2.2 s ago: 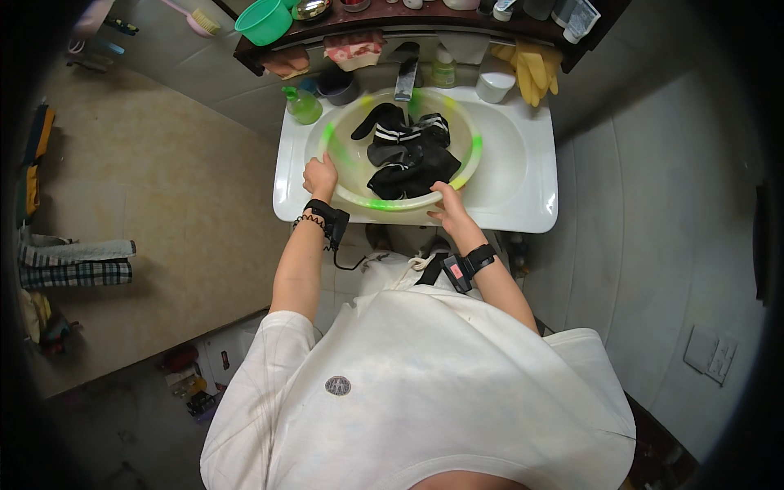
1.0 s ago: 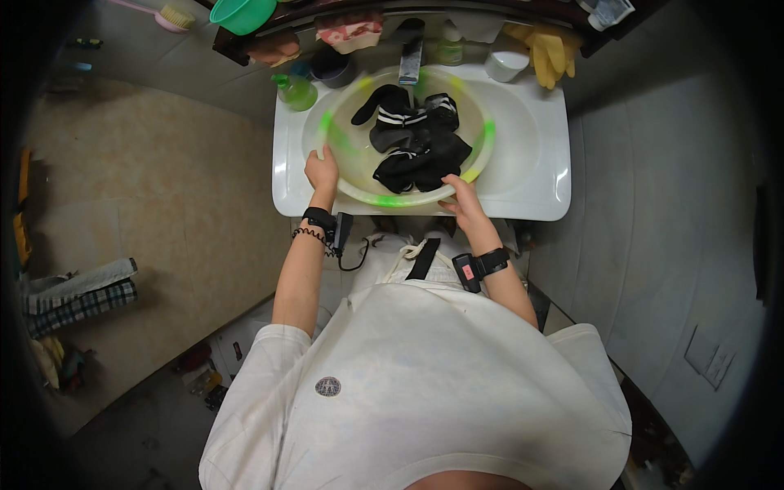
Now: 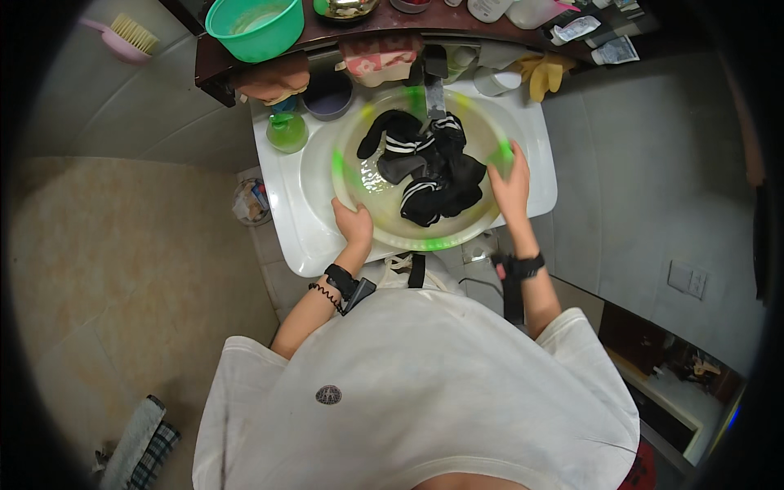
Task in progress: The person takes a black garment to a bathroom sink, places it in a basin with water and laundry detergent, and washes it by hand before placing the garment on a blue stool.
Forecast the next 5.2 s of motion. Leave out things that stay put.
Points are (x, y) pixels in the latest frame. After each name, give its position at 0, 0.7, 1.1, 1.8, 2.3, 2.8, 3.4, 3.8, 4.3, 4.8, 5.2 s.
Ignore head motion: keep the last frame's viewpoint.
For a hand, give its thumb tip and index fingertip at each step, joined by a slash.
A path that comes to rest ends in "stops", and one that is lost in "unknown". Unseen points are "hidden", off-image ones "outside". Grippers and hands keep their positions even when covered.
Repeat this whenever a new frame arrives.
left hand: (360, 205)/(345, 197) (364, 203)/(348, 195) (364, 201)/(349, 194) (350, 200)/(338, 190) (341, 193)/(330, 182) (344, 204)/(326, 192) (344, 199)/(331, 190) (343, 190)/(331, 181) (355, 194)/(343, 184) (350, 189)/(337, 181) (345, 181)/(317, 175)
right hand: (489, 165)/(510, 142) (419, 68)/(435, 64) (428, 73)/(438, 61) (491, 169)/(505, 160) (479, 175)/(478, 159) (476, 180)/(475, 162) (478, 181)/(478, 163) (484, 180)/(484, 165) (495, 185)/(492, 176) (488, 181)/(488, 170) (481, 176)/(484, 163)

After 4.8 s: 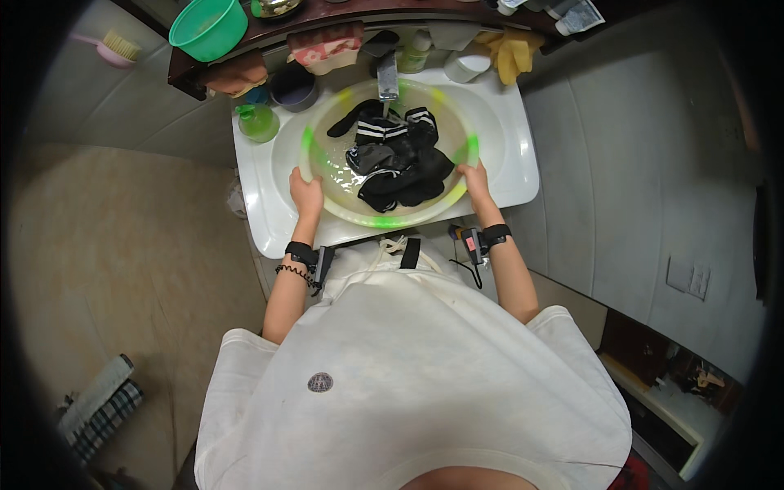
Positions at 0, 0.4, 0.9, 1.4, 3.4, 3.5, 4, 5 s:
left hand: (318, 176)/(307, 169) (314, 168)/(288, 163) (306, 167)/(277, 162) (304, 167)/(280, 161) (308, 165)/(289, 158) (309, 167)/(291, 157) (320, 166)/(306, 150) (374, 178)/(358, 139)
right hand: (459, 168)/(462, 158) (451, 162)/(457, 151) (445, 163)/(453, 150) (445, 163)/(454, 150) (448, 161)/(456, 150) (449, 161)/(455, 151) (456, 165)/(460, 156) (419, 184)/(415, 135)

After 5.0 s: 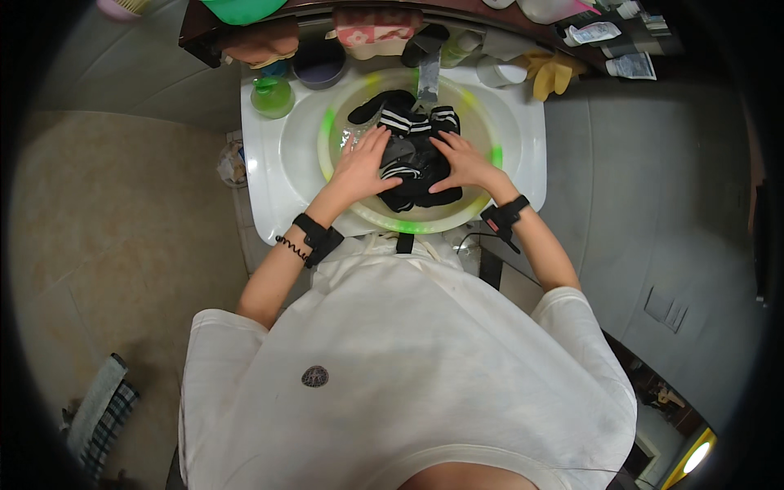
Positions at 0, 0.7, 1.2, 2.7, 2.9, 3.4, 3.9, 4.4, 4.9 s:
black garment with white stripes: (413, 152) (406, 158) (411, 170) (399, 150) (403, 148) (401, 144) stops
left hand: (394, 174)/(383, 130) (396, 186)/(386, 150) (405, 175)/(393, 161) (379, 181)/(376, 142) (375, 165)/(376, 136) (390, 160)/(375, 149) (405, 164)/(391, 110) (386, 183)/(364, 145) (375, 179)/(367, 163)
right hand: (436, 185)/(438, 133) (429, 182)/(417, 137) (429, 170)/(420, 147) (400, 152)/(415, 121) (429, 176)/(418, 125) (420, 153)/(419, 126) (428, 162)/(431, 116) (509, 157)/(518, 144) (423, 59)/(420, 40)

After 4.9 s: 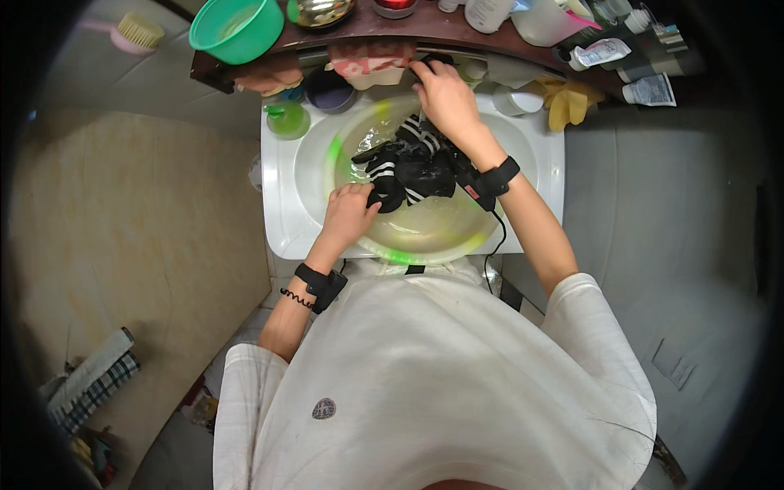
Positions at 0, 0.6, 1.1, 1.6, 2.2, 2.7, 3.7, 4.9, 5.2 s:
left hand: (378, 205)/(372, 188) (380, 207)/(373, 195) (379, 206)/(374, 192) (376, 210)/(371, 189) (366, 209)/(365, 192) (365, 209)/(366, 193) (381, 210)/(380, 197) (351, 201)/(318, 178) (347, 206)/(311, 189)
right hand: (423, 87)/(419, 68) (439, 89)/(427, 73) (458, 132)/(464, 95) (468, 206)/(475, 176) (460, 205)/(467, 176) (462, 204)/(468, 177) (501, 193)/(490, 184) (477, 189)/(492, 163) (472, 189)/(492, 162)

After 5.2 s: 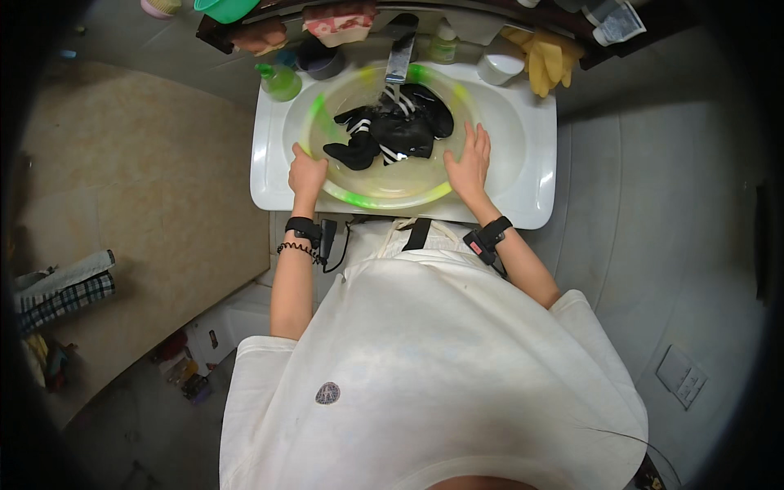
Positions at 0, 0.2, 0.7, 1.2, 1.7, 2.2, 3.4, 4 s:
right hand: (451, 153)/(472, 126) (448, 156)/(466, 127) (444, 146)/(462, 118) (403, 44)/(385, 27) (412, 46)/(393, 35) (413, 44)/(396, 34) (412, 136)/(424, 107) (406, 146)/(418, 100)

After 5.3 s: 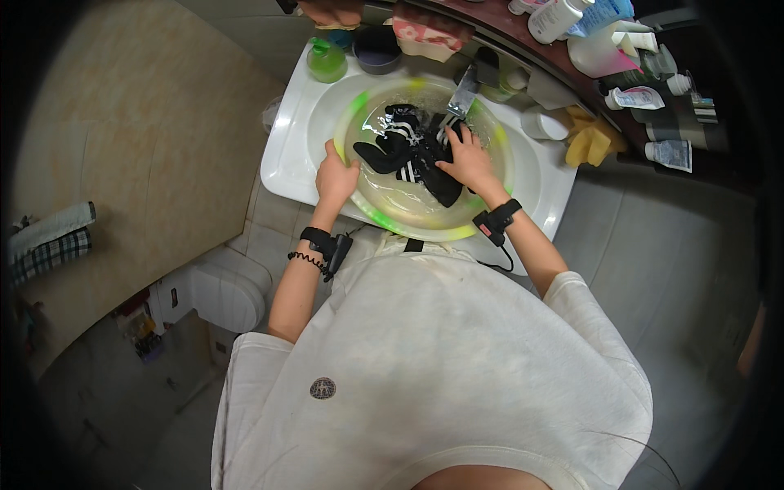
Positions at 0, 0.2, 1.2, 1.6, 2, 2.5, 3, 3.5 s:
black garment with white stripes: (419, 151) (417, 152) (425, 158) (424, 163) (421, 163) (422, 170) (427, 145) (424, 155)
left hand: (356, 162)/(335, 143) (356, 163)/(335, 144) (421, 185)/(402, 131) (425, 185)/(407, 148) (418, 181)/(407, 142) (401, 156)/(394, 147) (416, 145)/(401, 123) (382, 133)/(376, 105)
right hand: (442, 166)/(450, 129) (433, 180)/(433, 125) (441, 184)/(449, 134) (431, 191)/(440, 144) (432, 189)/(436, 146) (446, 169)/(451, 150) (440, 153)/(447, 136) (490, 111)/(497, 94)

